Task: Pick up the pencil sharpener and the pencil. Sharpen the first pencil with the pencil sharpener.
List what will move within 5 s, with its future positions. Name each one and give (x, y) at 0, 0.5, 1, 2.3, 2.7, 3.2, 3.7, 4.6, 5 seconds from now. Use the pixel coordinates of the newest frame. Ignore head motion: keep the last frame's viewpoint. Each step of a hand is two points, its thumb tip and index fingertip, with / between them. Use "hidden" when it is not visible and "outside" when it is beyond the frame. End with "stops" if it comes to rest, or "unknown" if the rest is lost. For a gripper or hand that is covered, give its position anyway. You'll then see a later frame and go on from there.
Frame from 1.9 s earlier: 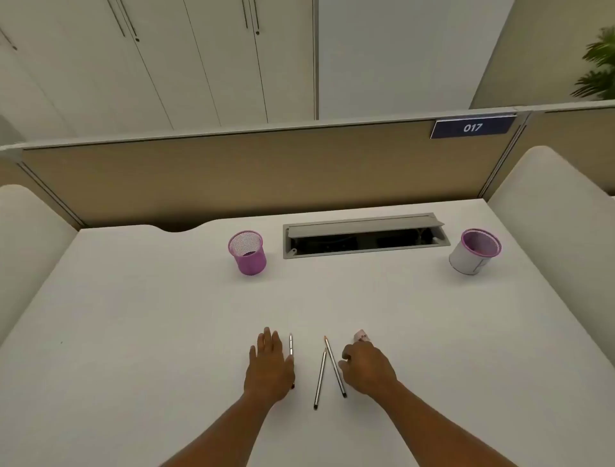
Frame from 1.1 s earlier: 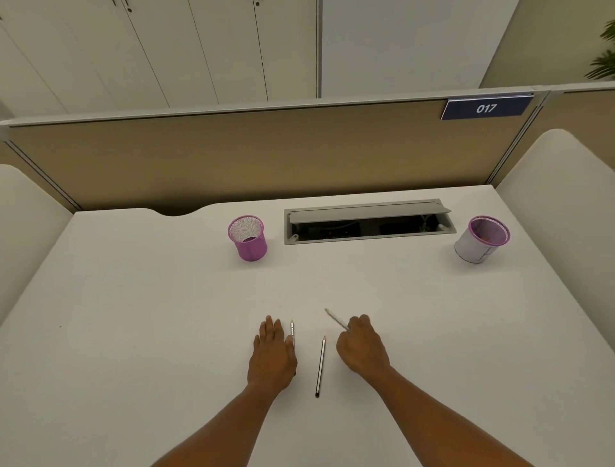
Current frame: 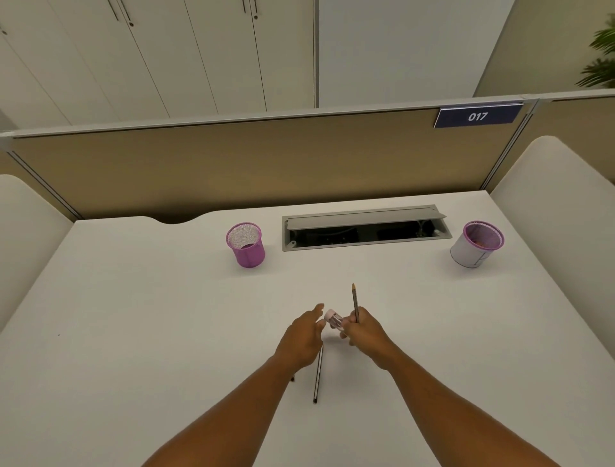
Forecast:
pink and clear pencil sharpener: (335, 321) (335, 319) (326, 319) (305, 316) (305, 315) (303, 299) (304, 287) (312, 278) (307, 275)
striped pencil: (357, 312) (358, 310) (351, 311) (335, 318) (337, 313) (335, 310) (332, 299) (342, 296) (340, 282)
left hand: (322, 319)/(322, 303) (324, 305)/(335, 309) (311, 293)/(327, 316) (310, 324)/(309, 305) (318, 316)/(310, 297) (301, 287)/(305, 289) (304, 272)/(310, 282) (313, 264)/(322, 273) (308, 260)/(319, 271)
right hand: (342, 321)/(349, 324) (349, 314)/(351, 317) (342, 320)/(350, 318) (336, 317)/(337, 322) (341, 311)/(339, 311) (339, 306)/(339, 323) (333, 296)/(334, 313) (340, 287)/(335, 302) (343, 278)/(344, 286)

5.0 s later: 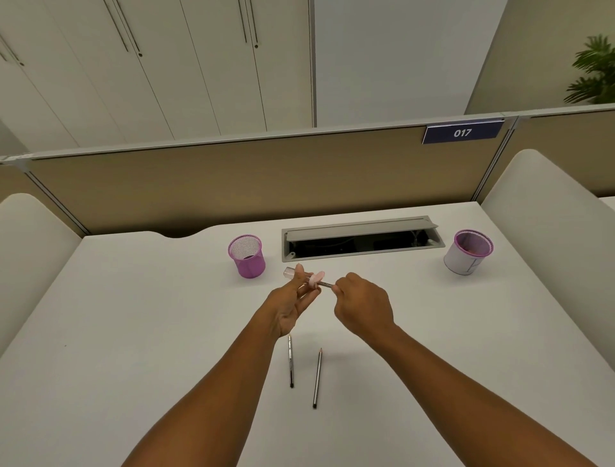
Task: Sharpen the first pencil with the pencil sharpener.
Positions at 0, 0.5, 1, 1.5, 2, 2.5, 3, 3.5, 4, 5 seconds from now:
pink and clear pencil sharpener: (303, 277) (305, 275) (312, 277) (312, 273) (312, 269) (312, 261) (314, 252) stops
striped pencil: (335, 287) (334, 289) (339, 290) (338, 283) (339, 279) (339, 270) (340, 264) (342, 271) (342, 267) (341, 261)
left hand: (305, 267)/(315, 278) (306, 267)/(316, 276) (315, 271)/(322, 277) (317, 267)/(324, 274) (317, 263)/(322, 268) (318, 258)/(316, 253) (318, 250)/(325, 252) (320, 251)/(327, 258) (323, 252)/(329, 256) (320, 248)/(323, 247)
right hand: (338, 284)/(340, 291) (334, 282)/(336, 294) (345, 288)/(338, 301) (344, 283)/(348, 294) (343, 284)/(349, 288) (341, 267)/(346, 274) (341, 259)/(345, 274) (344, 263)/(341, 281) (348, 265)/(356, 283) (343, 264)/(349, 268)

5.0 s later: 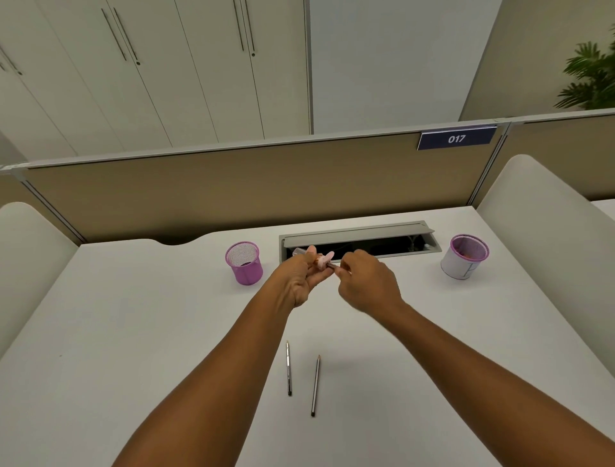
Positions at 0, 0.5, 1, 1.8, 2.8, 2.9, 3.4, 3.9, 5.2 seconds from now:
left hand: (317, 255)/(319, 254) (319, 258)/(323, 258) (321, 258)/(327, 262) (315, 267)/(315, 262) (319, 261)/(322, 261) (321, 261)/(326, 264) (319, 260)/(321, 259) (309, 259)/(308, 253) (315, 262)/(324, 269)
right hand: (340, 271)/(346, 274) (338, 269)/(346, 274) (337, 268)/(338, 285) (331, 274)/(340, 279) (347, 279)/(349, 286) (345, 273)/(344, 290) (342, 277)/(343, 280) (337, 268)/(345, 283) (345, 269)/(348, 286)

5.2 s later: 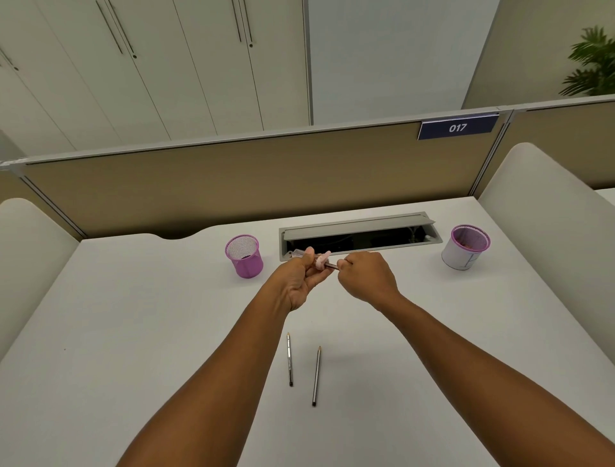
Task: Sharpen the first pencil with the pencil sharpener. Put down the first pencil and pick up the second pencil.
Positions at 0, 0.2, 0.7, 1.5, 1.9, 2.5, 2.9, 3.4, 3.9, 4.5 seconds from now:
pink and clear pencil sharpener: (310, 258) (310, 256) (303, 255) (300, 274) (307, 293) (307, 309) (307, 310) (301, 309) stops
striped pencil: (338, 268) (342, 272) (350, 275) (359, 294) (364, 319) (359, 331) (356, 326) (359, 336) stops
striped pencil: (316, 376) (316, 376) (316, 376) (316, 376) (316, 376) (316, 376) (316, 376) (316, 376) (327, 358) (336, 314)
left hand: (314, 254)/(323, 260) (314, 252)/(324, 259) (304, 251)/(309, 251) (299, 268)/(310, 270) (307, 289)/(315, 291) (306, 305)/(315, 308) (307, 305)/(316, 308) (300, 304)/(310, 308) (299, 303)/(307, 305) (299, 298)/(308, 301)
right hand: (345, 260)/(347, 277) (348, 266)/(339, 282) (354, 269)/(347, 281) (358, 298)/(358, 298) (366, 320)/(363, 320) (365, 338)/(361, 338) (361, 335)/(362, 332) (312, 357)/(327, 365) (323, 346)/(328, 352) (329, 311)/(328, 308)

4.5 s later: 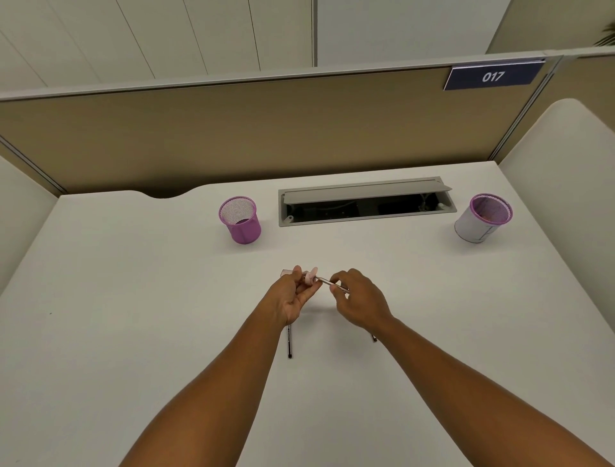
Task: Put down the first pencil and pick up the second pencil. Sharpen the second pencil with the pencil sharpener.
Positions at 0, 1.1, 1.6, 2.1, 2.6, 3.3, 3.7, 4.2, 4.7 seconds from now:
pink and clear pencil sharpener: (301, 276) (306, 251) (313, 227) (314, 220) (322, 226) (320, 224) (316, 223) (315, 218) (321, 222)
striped pencil: (340, 288) (336, 260) (341, 235) (343, 227) (349, 240) (351, 240) (342, 229) (344, 226) (347, 232)
left hand: (301, 269)/(310, 273) (309, 244)/(318, 252) (314, 220)/(320, 225) (318, 214)/(327, 221) (326, 223)/(334, 226) (325, 220)/(330, 221) (323, 224)/(321, 216) (322, 218)/(321, 212) (327, 221)/(325, 216)
right hand: (333, 285)/(331, 281) (341, 258)/(344, 264) (340, 231)/(345, 234) (339, 225)/(346, 235) (351, 233)/(346, 253) (355, 232)/(347, 251) (356, 236)/(356, 243) (345, 225)/(353, 232) (351, 228)/(348, 249)

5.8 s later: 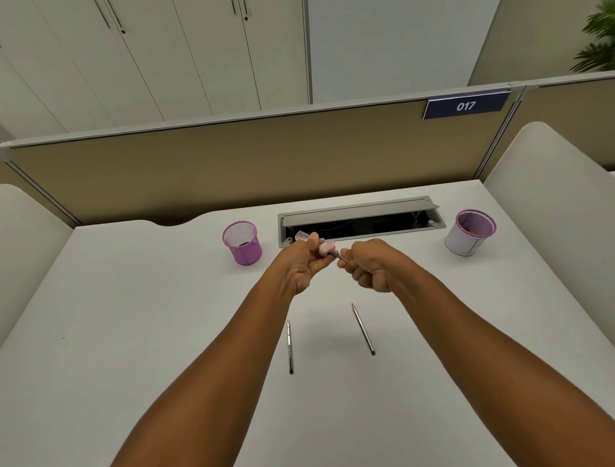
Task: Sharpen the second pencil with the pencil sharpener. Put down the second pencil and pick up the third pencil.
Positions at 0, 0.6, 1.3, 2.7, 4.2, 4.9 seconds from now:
pink and clear pencil sharpener: (316, 244) (312, 243) (317, 244) (308, 276) (290, 284) (273, 287)
striped pencil: (343, 258) (347, 257) (345, 258) (374, 305) (372, 324) (372, 324)
left hand: (320, 240)/(327, 242) (314, 243)/(313, 238) (320, 238)/(328, 244) (311, 275)/(312, 270) (291, 282)/(294, 281) (275, 282)/(282, 284)
right hand: (347, 251)/(338, 267) (350, 248)/(346, 262) (351, 252)/(338, 267) (375, 303)/(371, 301) (327, 314)/(329, 313) (280, 343)/(293, 336)

